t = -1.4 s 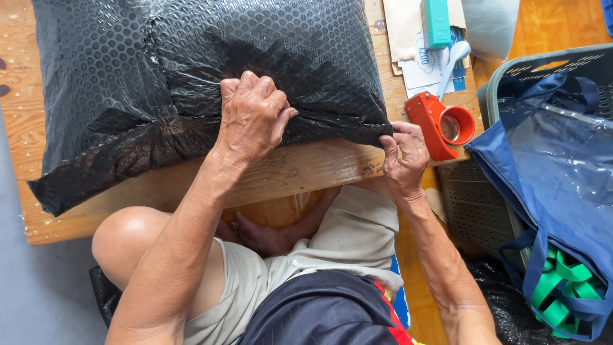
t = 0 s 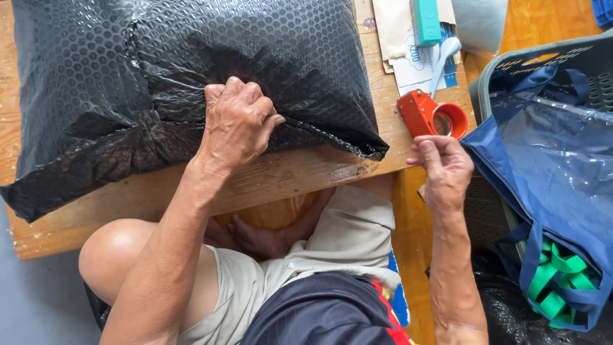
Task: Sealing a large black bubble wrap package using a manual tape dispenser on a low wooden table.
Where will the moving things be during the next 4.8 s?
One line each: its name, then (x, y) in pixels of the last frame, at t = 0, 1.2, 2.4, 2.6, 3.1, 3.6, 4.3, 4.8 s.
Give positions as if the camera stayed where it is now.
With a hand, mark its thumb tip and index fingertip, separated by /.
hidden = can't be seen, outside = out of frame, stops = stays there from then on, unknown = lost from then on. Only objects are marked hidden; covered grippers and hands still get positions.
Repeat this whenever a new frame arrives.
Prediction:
large black bubble wrap package: (187, 81) (202, 73) (184, 83) (182, 81) (189, 79) (188, 78) (190, 69) (190, 68)
piece of clear tape: hidden hidden (273, 146) (276, 140) (278, 133) (282, 132) (285, 134) (279, 134)
left hand: (280, 115)/(268, 117) (278, 108)/(267, 109) (289, 123)/(283, 106) (283, 119)/(282, 103) (284, 122)/(286, 108) (285, 132)/(280, 104) (283, 130)/(282, 106) (281, 138)/(279, 117)
right hand: (425, 138)/(423, 138) (447, 155)/(449, 160) (292, 142)/(296, 137) (294, 138)/(298, 132) (290, 128)/(294, 125) (291, 129)/(299, 110) (285, 127)/(297, 126) (290, 126)/(295, 127)

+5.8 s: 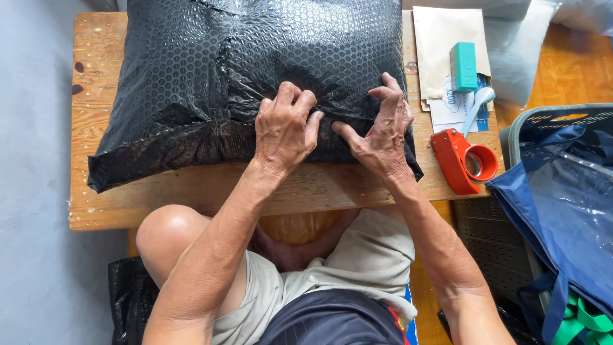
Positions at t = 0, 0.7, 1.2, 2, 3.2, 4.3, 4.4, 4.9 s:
left hand: (317, 113)/(310, 105) (314, 142)/(312, 108) (323, 121)/(307, 107) (322, 120)/(307, 104) (352, 179)/(353, 177) (376, 177)/(367, 175) (377, 189)/(366, 176) (363, 192)/(367, 185)
right hand: (331, 124)/(369, 96) (337, 111)/(370, 90) (339, 124)/(369, 92) (327, 145)/(361, 89) (358, 169)/(381, 146) (365, 207)/(389, 191) (359, 201)/(381, 188) (366, 189)/(365, 182)

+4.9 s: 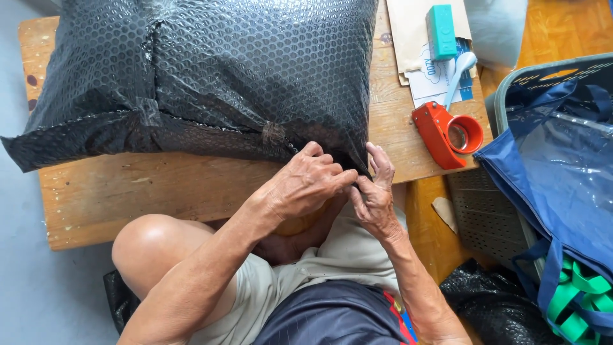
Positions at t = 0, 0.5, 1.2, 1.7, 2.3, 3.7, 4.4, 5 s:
left hand: (342, 186)/(345, 178) (348, 181)/(340, 179) (363, 185)/(351, 170) (361, 176)/(351, 172) (361, 169)/(353, 169) (362, 176)/(357, 165) (361, 183)/(356, 164) (351, 150)/(340, 146)
right hand: (345, 182)/(344, 174) (344, 183)/(349, 179) (348, 185)/(359, 174) (371, 175)/(362, 182) (365, 151)/(366, 155) (358, 176)/(368, 173) (359, 180)/(368, 172) (357, 172)/(362, 171)

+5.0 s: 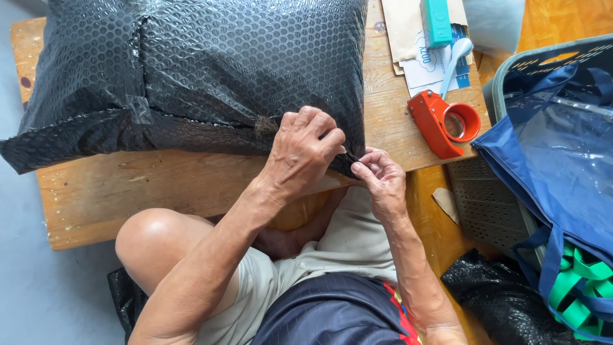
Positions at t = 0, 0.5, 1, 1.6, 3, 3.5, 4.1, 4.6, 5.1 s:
large black bubble wrap package: (196, 79) (199, 78) (198, 77) (197, 80) (201, 119) stops
orange tape dispenser: (443, 123) (443, 123) (444, 118) (426, 179) (321, 246) stops
left hand: (347, 144)/(335, 140) (351, 145)/(344, 142) (352, 138)/(345, 140) (347, 135)/(350, 132) (301, 213)/(300, 202) (299, 213)/(302, 204) (295, 210)/(296, 198) (296, 212)/(293, 196) (296, 213)/(291, 194)
right hand: (356, 165)/(361, 164) (363, 155)/(369, 156) (412, 126)/(432, 125) (420, 186)/(426, 184) (327, 256)/(329, 249) (326, 257)/(330, 253) (320, 274)/(332, 258) stops

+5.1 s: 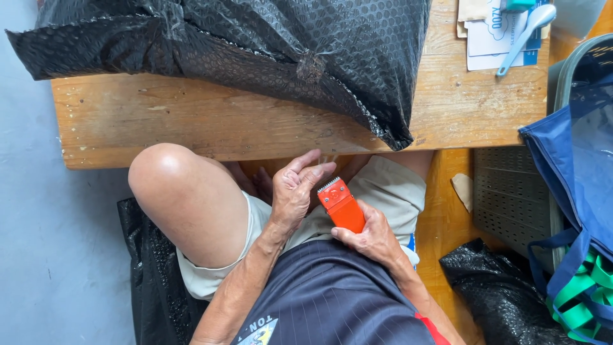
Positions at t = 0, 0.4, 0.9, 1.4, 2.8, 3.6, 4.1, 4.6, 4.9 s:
large black bubble wrap package: (238, 44) (238, 44) (238, 44) (238, 44) (238, 44) (238, 44) (238, 44) (238, 44) (242, 21)
orange tape dispenser: (341, 206) (339, 208) (351, 218) (365, 198) (505, 107) stops
piece of clear tape: hidden hidden hidden hidden (384, 187) (383, 194) (391, 209) (482, 148) (457, 129)
left hand: (320, 170)/(317, 150) (323, 173)/(319, 150) (351, 197)/(353, 176) (389, 248)/(399, 240) (334, 248)/(378, 164) (378, 263)/(374, 170) (396, 277)/(381, 183) (387, 168)/(398, 157) (399, 132)/(390, 132)
right hand: (334, 232)/(343, 219) (333, 232)/(345, 222) (335, 233)/(344, 224) (362, 227)/(366, 217) (385, 195)/(393, 176) (382, 212)/(399, 204) (384, 230)/(407, 224) (442, 176)/(513, 185) (427, 158)/(491, 158)

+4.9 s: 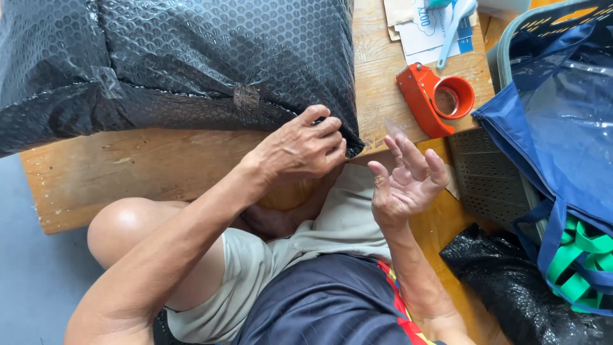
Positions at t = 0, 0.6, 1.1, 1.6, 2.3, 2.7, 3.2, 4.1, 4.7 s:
piece of clear tape: (394, 129) (370, 127) (354, 126) (350, 130) (346, 139) (348, 132) (349, 127) (351, 131) (351, 134)
left hand: (345, 141)/(337, 142) (350, 148)/(328, 139) (357, 133)/(339, 131) (351, 125)/(340, 127) (348, 125)/(338, 116) (347, 127)/(339, 119) (346, 122)/(340, 113) (344, 129)/(344, 121) (343, 129)/(341, 121)
right hand: (374, 161)/(427, 152) (347, 152)/(398, 151) (351, 140)/(399, 135) (345, 140)/(400, 129) (346, 147)/(402, 124) (342, 141)/(391, 123) (343, 134)/(394, 120) (341, 141)/(399, 124) (338, 139)/(378, 123)

